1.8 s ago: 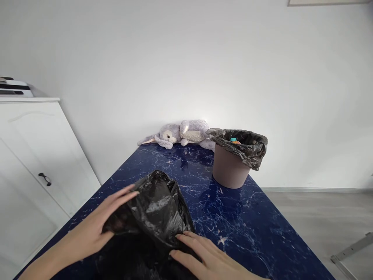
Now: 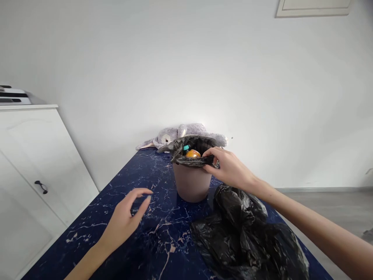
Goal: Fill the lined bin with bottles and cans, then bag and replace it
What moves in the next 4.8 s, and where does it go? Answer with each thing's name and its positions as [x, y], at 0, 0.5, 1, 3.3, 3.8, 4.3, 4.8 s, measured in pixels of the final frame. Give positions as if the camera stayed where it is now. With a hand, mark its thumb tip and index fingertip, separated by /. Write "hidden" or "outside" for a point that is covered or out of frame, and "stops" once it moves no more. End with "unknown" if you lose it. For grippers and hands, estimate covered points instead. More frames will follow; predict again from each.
empty black trash bag: [248, 236] [248, 228] [250, 240] stops
mauve plastic waste bin: [193, 177] [177, 195] [177, 169] stops
trash bag filled with bottles and cans: [194, 152] [180, 164] [178, 163] [127, 182] [109, 233] [134, 231] [154, 225]
left hand: [150, 199]/[152, 193] [153, 154]/[145, 150] [152, 142]/[149, 135] unknown
right hand: [207, 164]/[203, 158] [198, 190]/[199, 179] [215, 167]/[207, 180] [219, 14]/outside [195, 135]/[210, 132] [203, 152]/[214, 149] [224, 161]/[236, 161]

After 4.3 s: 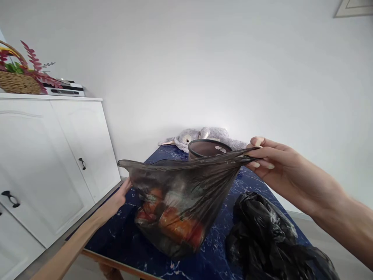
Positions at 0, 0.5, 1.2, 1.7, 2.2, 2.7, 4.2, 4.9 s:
trash bag filled with bottles and cans: [178, 206] [187, 208] [189, 224] [189, 224] [193, 232] [194, 238] [195, 235] [195, 234]
right hand: [245, 151]/[257, 151] [265, 164]/[276, 166] [251, 209]/[242, 201] [212, 174]/[203, 175] [248, 160]/[239, 171] [198, 195]/[191, 190] [190, 181]/[185, 180] unknown

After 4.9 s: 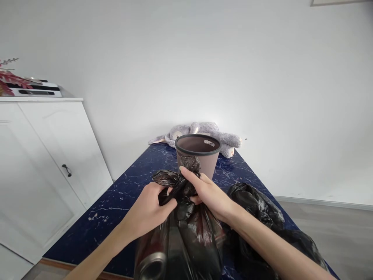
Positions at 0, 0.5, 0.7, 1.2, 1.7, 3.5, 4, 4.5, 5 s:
trash bag filled with bottles and cans: [181, 237] [184, 237] [184, 242] [183, 236] [179, 239] hidden hidden [236, 167] [235, 170]
left hand: [172, 197]/[171, 202] [174, 188]/[176, 197] [174, 189]/[176, 195] [171, 172]/[181, 174] [160, 179]/[158, 192] [159, 180]/[163, 174] [142, 207]/[144, 205] stops

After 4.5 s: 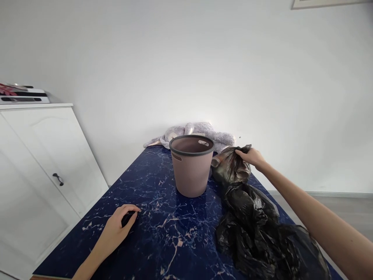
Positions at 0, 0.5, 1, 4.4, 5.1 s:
empty black trash bag: [262, 236] [262, 236] [231, 239] [224, 191] [214, 185]
mauve plastic waste bin: [191, 167] [191, 167] [191, 167] [169, 182] [194, 217]
trash bag filled with bottles and cans: [231, 166] [216, 147] stops
left hand: [137, 214]/[139, 212] [140, 214]/[142, 213] [152, 215]/[155, 211] [166, 169]/[179, 152] [166, 162]/[184, 159]
right hand: [235, 151]/[240, 151] [258, 221]/[259, 217] [220, 235]/[229, 240] [244, 196]/[226, 176] [204, 155]/[189, 151]

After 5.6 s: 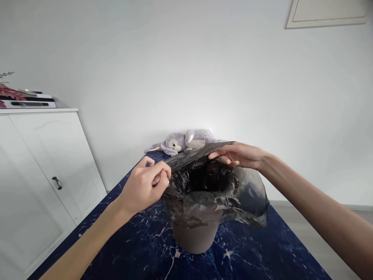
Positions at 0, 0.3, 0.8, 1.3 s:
empty black trash bag: [210, 187] [202, 183] [199, 188] [198, 195]
left hand: [165, 174]/[171, 181] [167, 166]/[171, 176] [160, 200]/[161, 185] [157, 221]/[163, 217]

